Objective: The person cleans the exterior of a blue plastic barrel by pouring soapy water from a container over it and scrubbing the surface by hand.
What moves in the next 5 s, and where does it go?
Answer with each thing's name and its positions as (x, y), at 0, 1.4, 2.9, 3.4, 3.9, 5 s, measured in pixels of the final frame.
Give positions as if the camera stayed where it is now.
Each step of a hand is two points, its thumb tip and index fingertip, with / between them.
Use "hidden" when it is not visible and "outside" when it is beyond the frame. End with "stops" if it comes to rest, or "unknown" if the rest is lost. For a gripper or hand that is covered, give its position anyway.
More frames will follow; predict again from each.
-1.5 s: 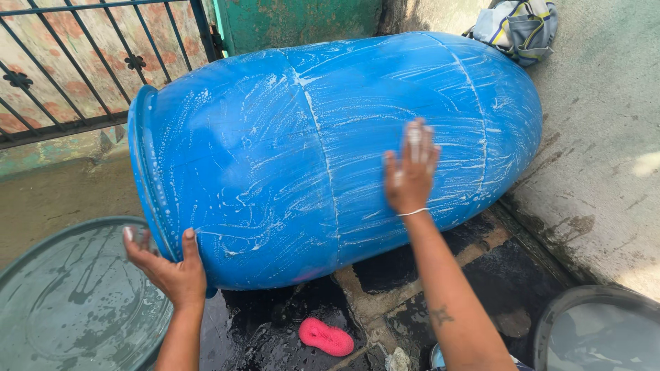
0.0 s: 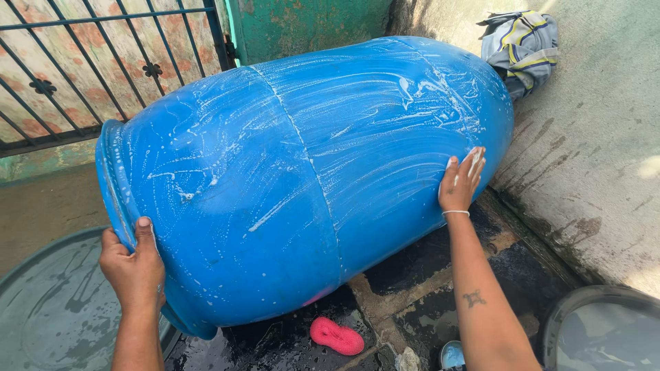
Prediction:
blue plastic barrel: (307, 177) (310, 175) (316, 167) (316, 171) (318, 170) (324, 173)
left hand: (146, 218)/(141, 232) (168, 217)/(162, 225) (170, 214)/(167, 224) (170, 218)/(166, 230) (169, 215)/(167, 227) (169, 216)/(192, 235)
right hand: (454, 154)/(480, 142) (450, 161)/(473, 152) (436, 185)/(460, 176) (389, 104)/(406, 85) (291, 236)/(311, 194) (282, 133)/(293, 97)

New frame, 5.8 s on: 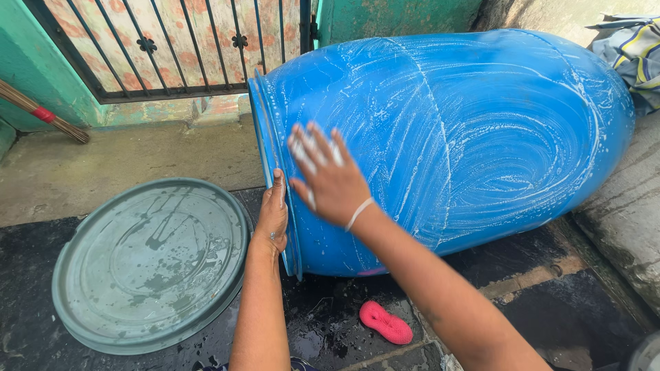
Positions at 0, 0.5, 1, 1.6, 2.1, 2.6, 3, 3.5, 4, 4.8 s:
blue plastic barrel: (435, 153) (438, 154) (435, 154) (444, 153) (438, 165) (403, 153) (422, 159) (436, 163) (422, 160) (428, 181)
left hand: (274, 172)/(301, 175) (277, 172)/(304, 176) (278, 169)/(304, 183) (299, 198)/(297, 200) (311, 196)/(308, 216) (288, 183)/(265, 177) (282, 184)/(263, 172) (274, 188)/(255, 173) (251, 126)/(241, 141) (230, 197)/(233, 208)
right hand: (293, 182)/(294, 140) (322, 203)/(326, 153) (334, 296)/(314, 275) (409, 174)/(437, 142) (422, 155)/(445, 119) (357, 210)/(366, 167) (447, 188)/(475, 163) (555, 152)/(590, 136) (376, 227)/(392, 177) outside

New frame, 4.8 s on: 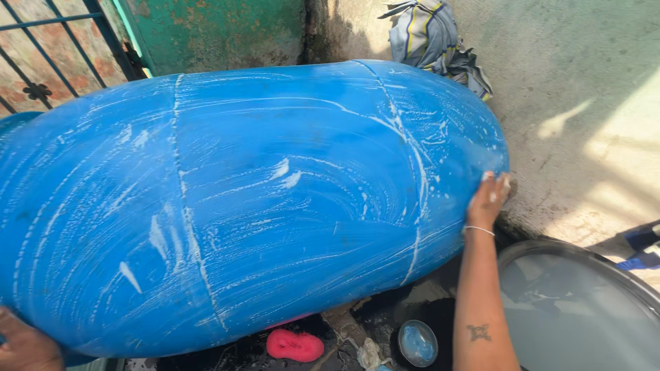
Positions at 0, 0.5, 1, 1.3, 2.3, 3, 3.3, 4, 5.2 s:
blue plastic barrel: (242, 201) (241, 201) (257, 204) (247, 199) (256, 217) (245, 211) (249, 207) (257, 209) (232, 197)
right hand: (493, 168)/(508, 168) (431, 167)/(457, 143) (535, 187)/(516, 183) (324, 213)/(346, 167) (411, 146)/(428, 119) (300, 210)/(317, 154) (484, 120)/(497, 119) (99, 219)/(107, 160) (386, 124)/(401, 99)

